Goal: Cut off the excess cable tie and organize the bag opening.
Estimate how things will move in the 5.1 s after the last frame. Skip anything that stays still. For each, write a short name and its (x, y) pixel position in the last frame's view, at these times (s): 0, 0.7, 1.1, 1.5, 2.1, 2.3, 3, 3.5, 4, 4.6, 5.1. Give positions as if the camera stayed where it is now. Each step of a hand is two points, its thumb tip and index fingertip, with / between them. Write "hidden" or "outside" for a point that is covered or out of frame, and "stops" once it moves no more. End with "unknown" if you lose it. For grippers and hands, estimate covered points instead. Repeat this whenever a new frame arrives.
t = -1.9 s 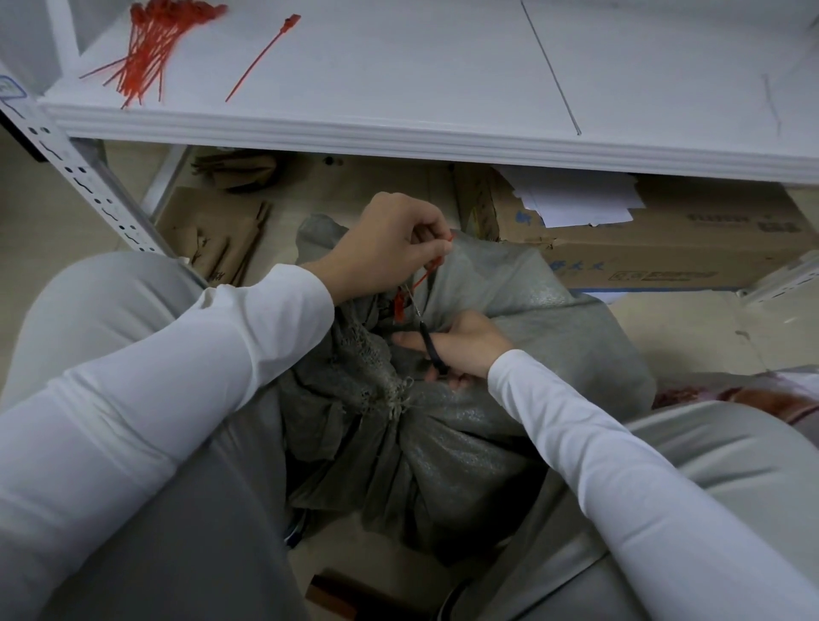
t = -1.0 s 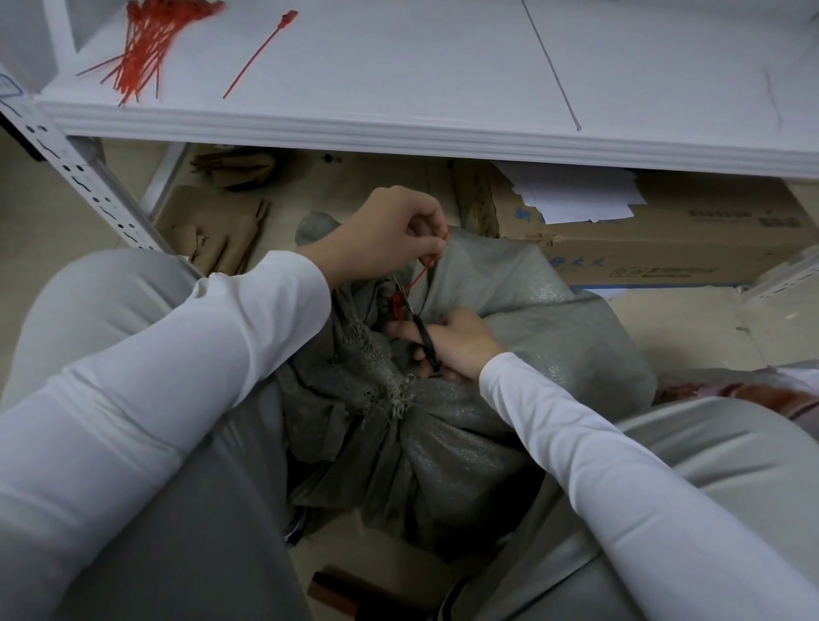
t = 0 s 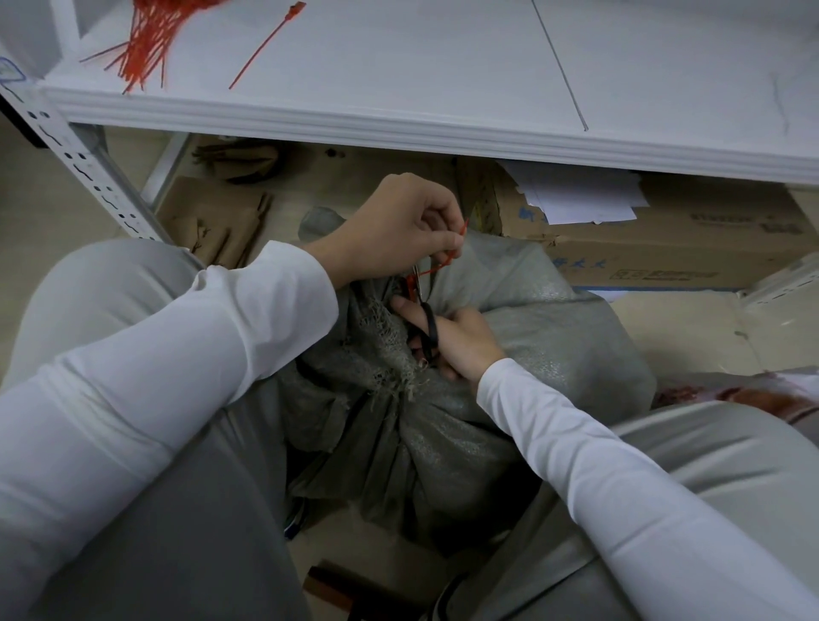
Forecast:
black-handled scissors: (426, 311) (432, 307) (425, 307) (428, 306) (426, 305) (430, 302) (435, 299) (430, 300) (430, 296) (441, 289) (429, 297)
red cable tie: (412, 283) (422, 279) (412, 277) (412, 278) (411, 275) (414, 273) (416, 271) (417, 269) (417, 269) (429, 267) (417, 269)
thin red cable tie tail: (445, 262) (455, 266) (444, 247) (447, 249) (445, 243) (450, 244) (467, 259) (449, 241) (445, 227) (462, 238) (434, 222)
left hand: (456, 239)/(452, 238) (464, 246)/(460, 243) (452, 227)/(447, 227) (454, 229)/(449, 227) (449, 221)/(446, 223) (455, 223)/(451, 226) (470, 245)/(465, 245) (454, 216)/(450, 221) (445, 207)/(443, 211) (462, 225)/(458, 230) (429, 195)/(429, 200)
right hand: (396, 298)/(413, 341) (396, 289)/(410, 332) (392, 297)/(415, 337) (391, 295)/(411, 329) (390, 297)/(410, 332) (399, 296)/(426, 334) (399, 285)/(417, 331) (396, 297)/(424, 335) (396, 287)/(419, 327) (407, 275)/(426, 324) (394, 287)/(420, 325)

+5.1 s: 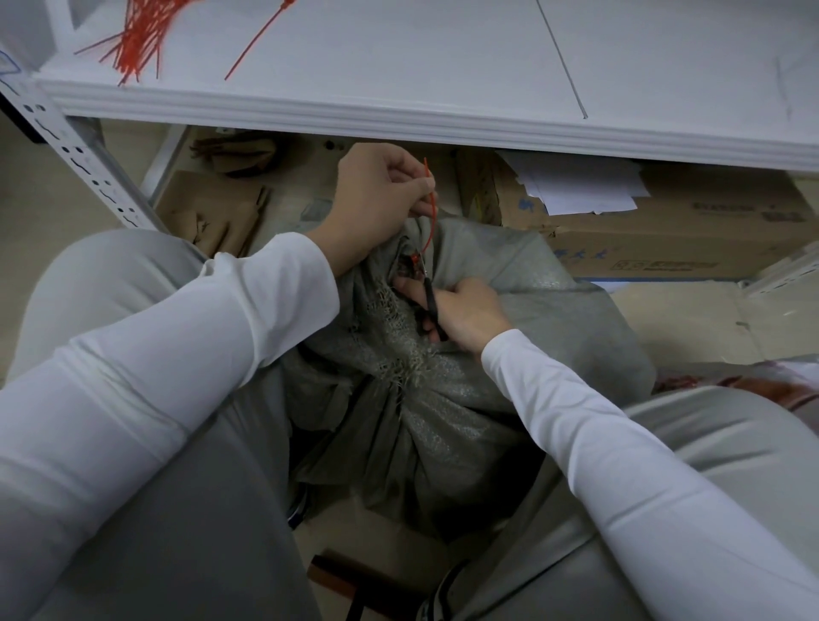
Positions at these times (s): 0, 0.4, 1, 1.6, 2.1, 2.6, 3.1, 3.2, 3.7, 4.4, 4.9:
gray-green woven bag: (452, 376) (452, 376) (452, 376) (452, 376) (452, 376) (452, 376) (452, 376) (452, 376) (452, 376) (452, 376) (419, 386)
black-handled scissors: (427, 287) (439, 278) (446, 273) (462, 206) (339, 91) (298, 58) (319, 30) (321, 29) (287, 50) (292, 62) (292, 62)
red cable tie: (416, 260) (428, 258) (398, 276) (398, 276) (398, 276) (398, 276) (398, 276) (398, 276) (398, 276) (398, 276) (421, 287)
thin red cable tie tail: (433, 211) (455, 220) (422, 169) (358, 124) (245, 34) hidden hidden hidden hidden (252, 55) (252, 55)
left hand: (427, 185)/(427, 189) (455, 206)/(453, 210) (405, 145)/(409, 152) (329, 91)/(331, 99) (230, 18)/(241, 22) (240, 60)/(243, 45) (244, 51)/(256, 37) (251, 47)/(261, 40) (273, 40)/(273, 44) (353, 108)/(355, 102) (397, 300)/(372, 259)
right hand: (393, 277)/(419, 315) (406, 260)/(424, 309) (406, 272)/(427, 307) (402, 216)/(435, 245) (300, 103)/(336, 128) (268, 70)/(309, 76) (304, 57)/(322, 57) (301, 56)/(321, 57) (275, 47)/(305, 48) (382, 194)/(370, 177) (426, 319)/(418, 279)

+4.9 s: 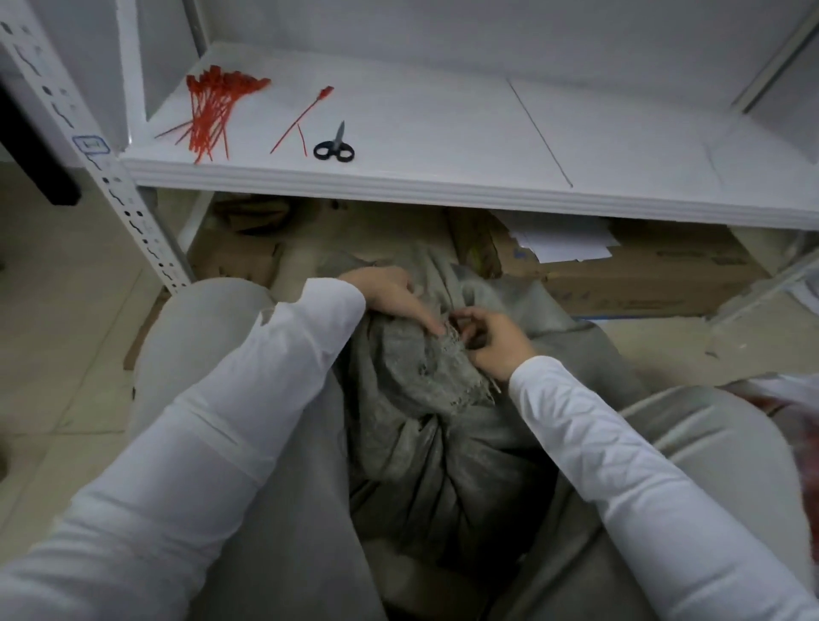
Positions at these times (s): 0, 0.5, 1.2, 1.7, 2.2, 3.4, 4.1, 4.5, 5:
gray-green woven bag: (463, 410) (483, 408) (486, 401) (486, 402) (478, 396) (493, 398) (498, 402) (519, 424) (557, 394)
red cable tie: (463, 324) (498, 334) (525, 316) (546, 312) (546, 312) hidden hidden hidden (773, 110)
left hand: (450, 333)/(414, 302) (437, 337)/(431, 300) (448, 296)/(457, 270) (457, 287)/(457, 275) (478, 305)/(487, 278) (495, 324)/(485, 283) (507, 354)/(498, 257) (546, 363)/(532, 297) (635, 227)/(668, 153)
right hand: (462, 352)/(452, 318) (491, 333)/(495, 337) (489, 322)/(498, 308) (457, 375)/(493, 320) (487, 359)/(487, 348) (531, 324)/(524, 302) (511, 330)/(529, 294) (572, 333)/(590, 322) unknown

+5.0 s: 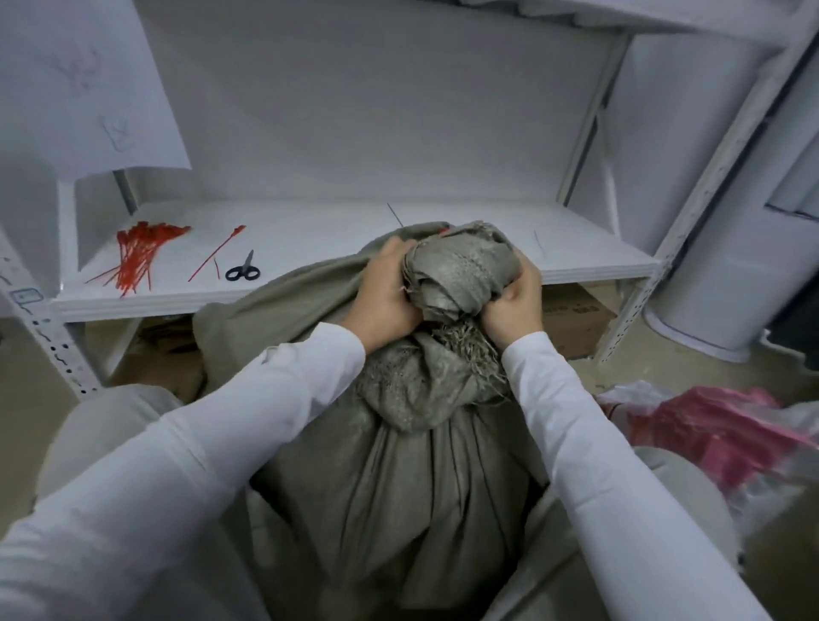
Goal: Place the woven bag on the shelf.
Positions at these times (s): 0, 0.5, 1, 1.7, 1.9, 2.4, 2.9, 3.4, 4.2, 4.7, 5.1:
gray-green woven bag: (397, 416) (451, 239) (462, 193) (459, 242) (459, 241) (457, 248) (475, 241) (483, 238) (499, 218) (505, 214) (510, 201)
red cable tie: (444, 232) outside (522, 45) (490, 133) (491, 140) (504, 152) hidden hidden hidden hidden hidden
left hand: (418, 297)/(421, 254) (527, 52)/(513, 51) (501, 46)/(481, 57) (449, 189)/(456, 120) (461, 237)/(463, 120) (432, 313)/(453, 205) (410, 246)/(433, 182) (419, 216)/(432, 159) (461, 192)/(442, 159) (465, 199)/(445, 168) (491, 202)/(467, 169)

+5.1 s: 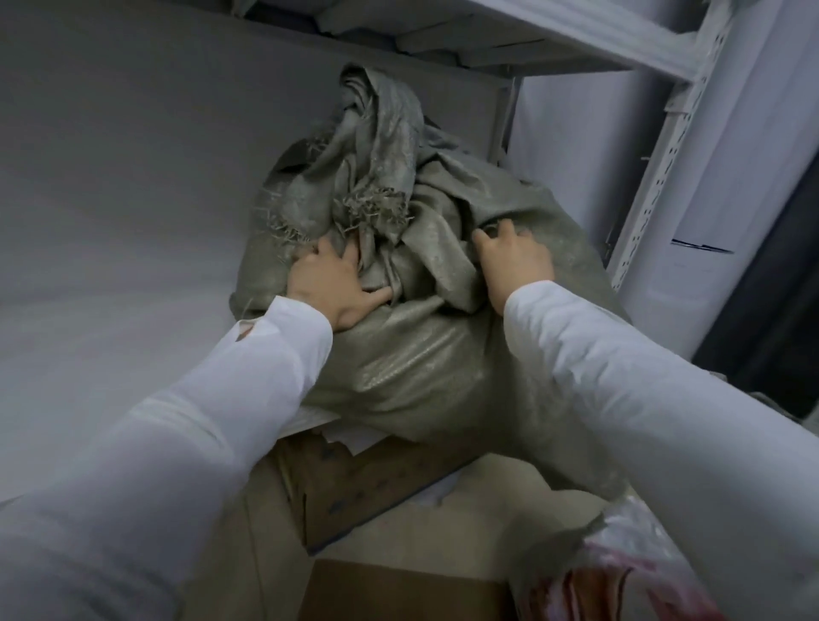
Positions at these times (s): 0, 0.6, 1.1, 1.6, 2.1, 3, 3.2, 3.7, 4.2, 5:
gray-green woven bag: (422, 282) (430, 273) (457, 294) (441, 266) (466, 267) (465, 250) (471, 253) (469, 259) (464, 252) (479, 254)
left hand: (393, 287)/(352, 238) (419, 328)/(408, 245) (424, 338)/(413, 252) (438, 302)/(407, 240) (437, 314)/(414, 248) (419, 298)/(435, 265) (430, 327)/(443, 268) (388, 329)/(427, 297) (407, 318)/(396, 296) (498, 337)/(526, 273)
right hand: (498, 256)/(487, 238) (472, 235)/(467, 214) (506, 303)/(483, 256) (486, 252)/(470, 220) (513, 372)/(497, 311) (526, 334)/(522, 280) (492, 336)/(496, 266) (493, 336)/(474, 282) (512, 244)/(538, 209) (551, 312)/(628, 328)

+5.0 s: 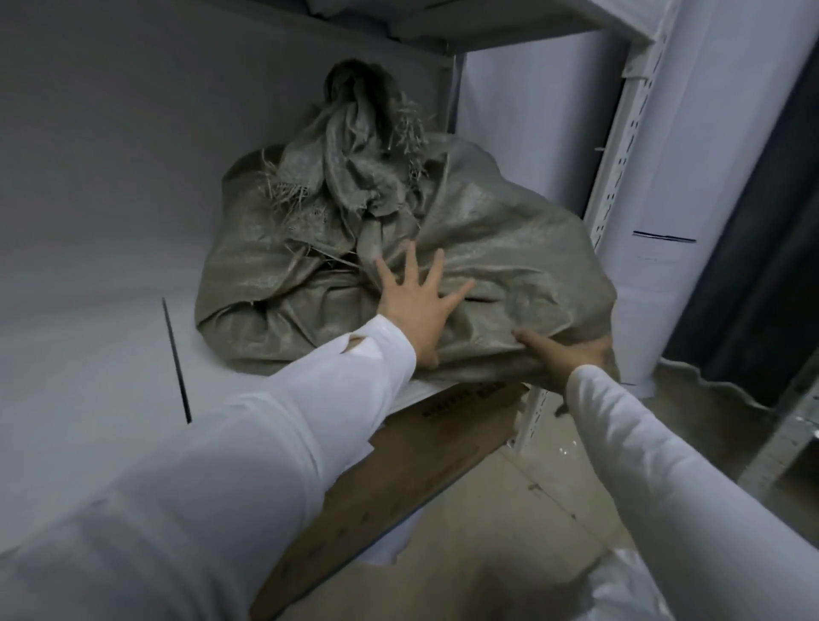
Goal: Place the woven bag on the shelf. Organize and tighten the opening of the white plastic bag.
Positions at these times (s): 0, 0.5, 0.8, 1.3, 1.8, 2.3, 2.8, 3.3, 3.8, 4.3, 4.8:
white and pink plastic bag: (617, 589) (617, 589) (617, 589) (617, 589) (617, 589) (617, 589) (617, 589) outside outside outside outside
left hand: (441, 358)/(472, 272) (413, 331)/(430, 272) (388, 319)/(380, 274) (338, 327)/(270, 294) (353, 340)/(282, 300) (462, 416)/(429, 339) (432, 594)/(411, 468) outside outside/(415, 615) unknown
right hand: (506, 321)/(601, 334) (496, 331)/(536, 308) (490, 299)/(534, 275) (447, 329)/(496, 323) (437, 360)/(469, 316) (501, 506)/(519, 460) outside/(609, 560) outside outside outside outside

